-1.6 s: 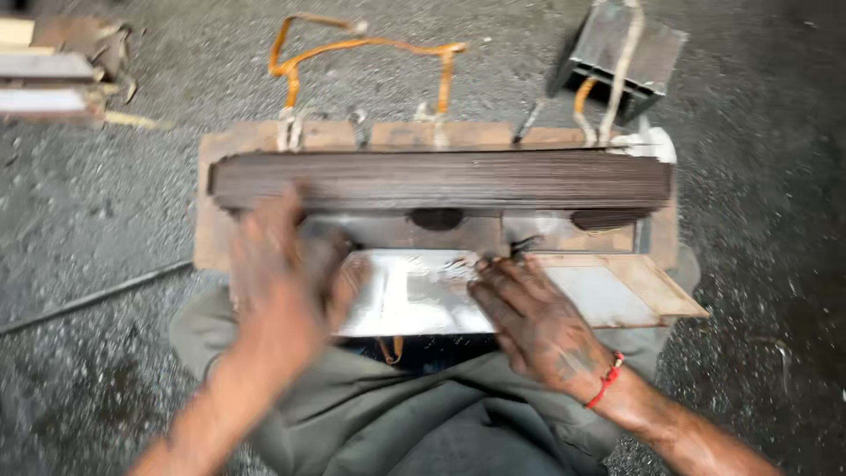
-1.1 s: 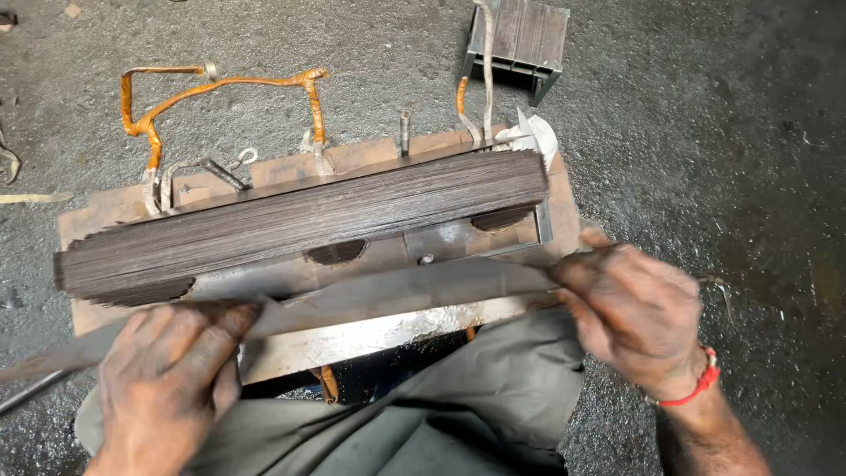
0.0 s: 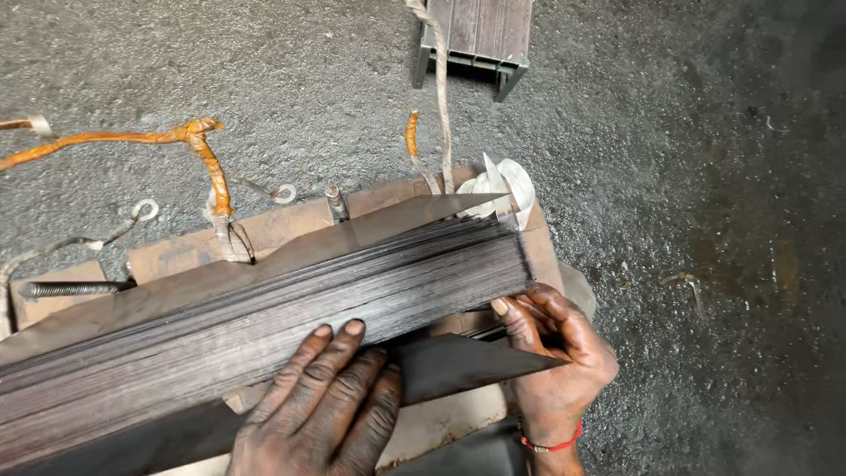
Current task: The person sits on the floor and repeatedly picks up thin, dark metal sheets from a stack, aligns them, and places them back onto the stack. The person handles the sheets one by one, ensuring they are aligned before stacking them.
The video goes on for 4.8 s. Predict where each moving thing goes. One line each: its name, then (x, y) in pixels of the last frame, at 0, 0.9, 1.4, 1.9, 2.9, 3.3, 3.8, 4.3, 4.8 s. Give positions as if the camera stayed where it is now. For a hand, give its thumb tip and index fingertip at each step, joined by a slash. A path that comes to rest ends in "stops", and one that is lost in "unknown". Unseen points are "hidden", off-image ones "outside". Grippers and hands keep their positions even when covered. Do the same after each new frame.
thin notched metal sheet with pointed ends: (185, 436) (198, 406) (196, 410) (216, 412) (180, 401) (270, 355) (308, 368) (303, 375) (306, 378)
left hand: (389, 413)/(393, 378) (391, 370)/(415, 317) (421, 376)/(434, 308) (440, 383)/(448, 322) (256, 387)/(256, 360) (169, 402)/(153, 392) (169, 410)/(164, 426) (185, 425)/(169, 426) (203, 438)/(169, 438)
right hand: (505, 306)/(530, 292) (509, 312)/(525, 297) (506, 310)/(526, 291) (504, 316)/(529, 294) (561, 291)/(573, 289) (538, 290)/(526, 283) (508, 309)/(495, 304) unknown

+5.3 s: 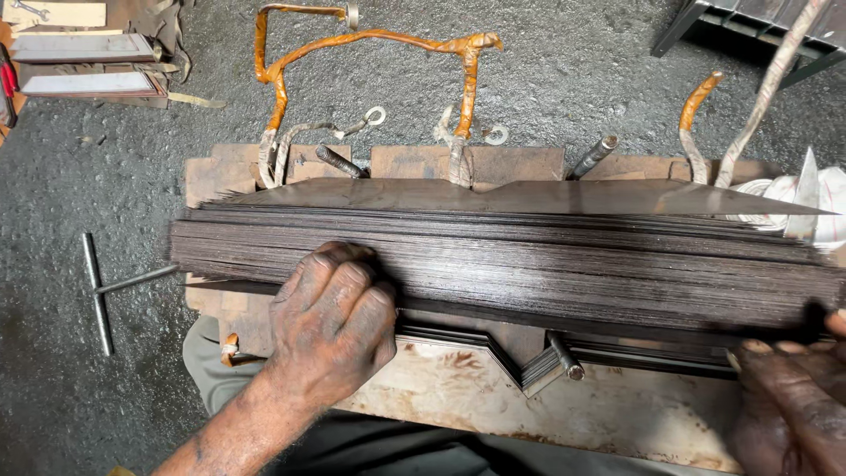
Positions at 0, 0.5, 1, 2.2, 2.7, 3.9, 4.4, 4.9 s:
thin notched metal sheet with pointed ends: (496, 315) (455, 292) (453, 296) hidden hidden hidden hidden hidden
thin notched metal sheet with pointed ends: hidden hidden hidden hidden hidden (534, 396) (471, 407) (512, 391)
left hand: (383, 308)/(384, 291) (323, 303)/(323, 283) (313, 293)/(313, 290) (347, 270)/(342, 259) (333, 295)/(339, 271) (451, 407)/(461, 354) (334, 365)/(242, 304) (301, 375)/(263, 325)
right hand: (735, 351)/(736, 333) (773, 363)/(770, 335) (720, 373)/(728, 337) (676, 284)/(697, 295) (588, 416)/(592, 365) (616, 439)/(591, 379) (628, 456)/(617, 414) (626, 425)/(595, 361)

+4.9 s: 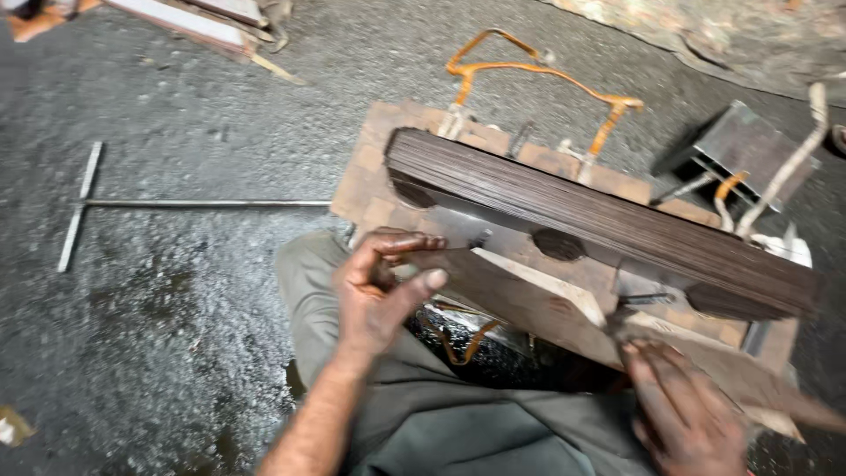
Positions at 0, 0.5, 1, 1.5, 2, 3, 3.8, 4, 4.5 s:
thin notched metal sheet with pointed ends: (588, 337) (561, 319) (549, 264) (531, 245) (533, 258) (529, 242) (538, 244) (549, 241) (536, 250)
left hand: (448, 279)/(425, 236) (422, 264)/(415, 236) (414, 242)/(405, 223) (406, 253)/(356, 196) (404, 265)/(344, 203) (400, 227)/(380, 182) (400, 219)/(368, 175) (369, 196)/(369, 170) (332, 185)/(350, 188)
right hand: (635, 405)/(631, 343) (708, 436)/(713, 371) (552, 301)/(552, 262) (492, 255)/(490, 223) (491, 285)/(479, 249) (486, 270)/(480, 236) (470, 245)/(454, 190) (561, 282)/(553, 227) (620, 293)/(644, 280)

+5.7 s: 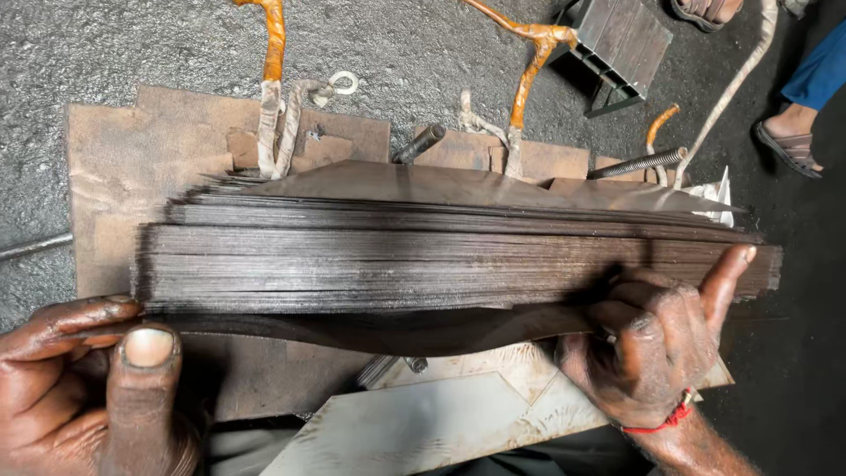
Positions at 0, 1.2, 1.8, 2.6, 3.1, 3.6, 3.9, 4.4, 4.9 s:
thin notched metal sheet with pointed ends: (443, 331) (446, 313) (433, 328) (472, 299) (468, 297) (463, 301) hidden hidden hidden
left hand: (151, 336)/(125, 342) (150, 329)/(120, 330) (151, 335)/(119, 336) (240, 331)/(213, 327) (271, 318)/(248, 307) (272, 320)/(257, 301) (283, 284)/(276, 276) (311, 283)/(280, 286) (329, 289)/(309, 294)
right hand: (570, 318)/(605, 315) (566, 305)/(591, 290) (567, 303)/(601, 299) (645, 309)/(653, 300) (623, 317)/(626, 295) (617, 331)/(620, 295) (616, 291)/(615, 278) (601, 311)/(600, 282) (611, 285)/(615, 273)

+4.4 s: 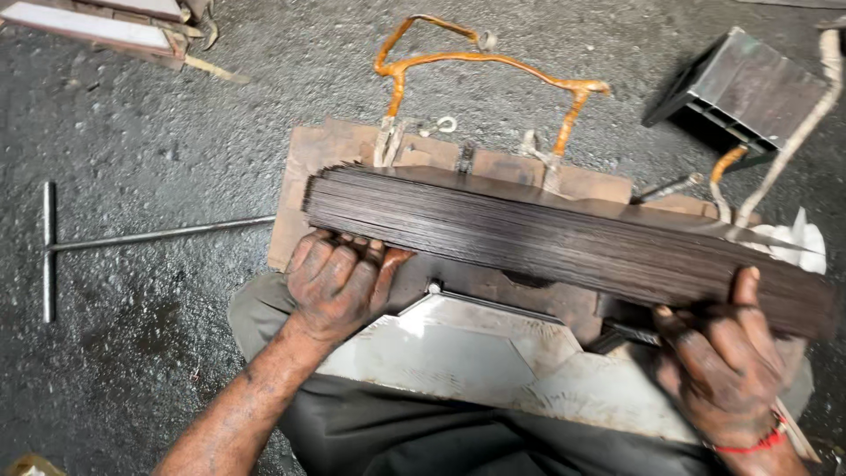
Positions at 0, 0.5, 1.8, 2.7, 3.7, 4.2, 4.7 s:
thin notched metal sheet with pointed ends: (522, 383) (522, 383) (522, 383) (529, 381) (536, 309) (539, 301) (538, 297)
left hand: (399, 253)/(378, 246) (408, 256)/(394, 253) (471, 272)/(504, 204) (470, 401)/(510, 361) (626, 358)/(660, 324) (718, 379)/(756, 343) (715, 373)/(752, 335)
right hand: (666, 348)/(660, 313) (669, 315)/(667, 300) (615, 308)/(661, 248) (577, 414)/(568, 359) (730, 354)/(796, 363) (737, 359)/(762, 365) (734, 360)/(761, 357)

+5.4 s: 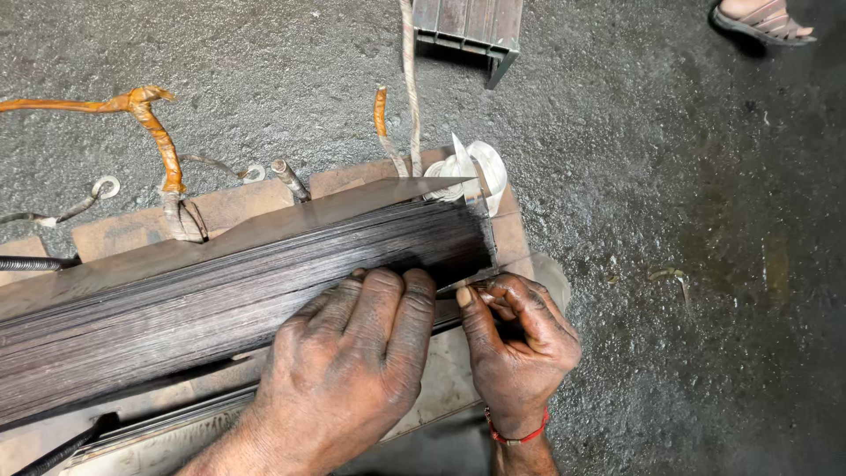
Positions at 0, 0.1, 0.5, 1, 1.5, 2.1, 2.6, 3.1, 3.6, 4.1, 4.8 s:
thin notched metal sheet with pointed ends: (198, 373) (195, 373) (197, 372) (198, 378) (219, 386) (216, 365) (238, 364) (243, 359) (212, 387) (216, 351) (247, 363)
left hand: (398, 333)/(412, 275) (399, 334)/(414, 277) (409, 340)/(420, 285) (424, 348)/(430, 283) (452, 352)/(438, 286) (407, 330)/(417, 266) (364, 334)/(400, 278) (379, 339)/(408, 288) (383, 326)/(410, 260) (142, 388)/(125, 378) (136, 415)/(113, 409)
right hand: (466, 291)/(486, 280) (464, 292)/(483, 280) (471, 291)/(487, 282) (482, 300)/(501, 291) (498, 304)/(520, 273) (471, 295)/(491, 283) (453, 299)/(473, 278) (447, 302)/(470, 272) (525, 297)/(547, 292) (511, 271)/(515, 255) (473, 307)/(473, 304)

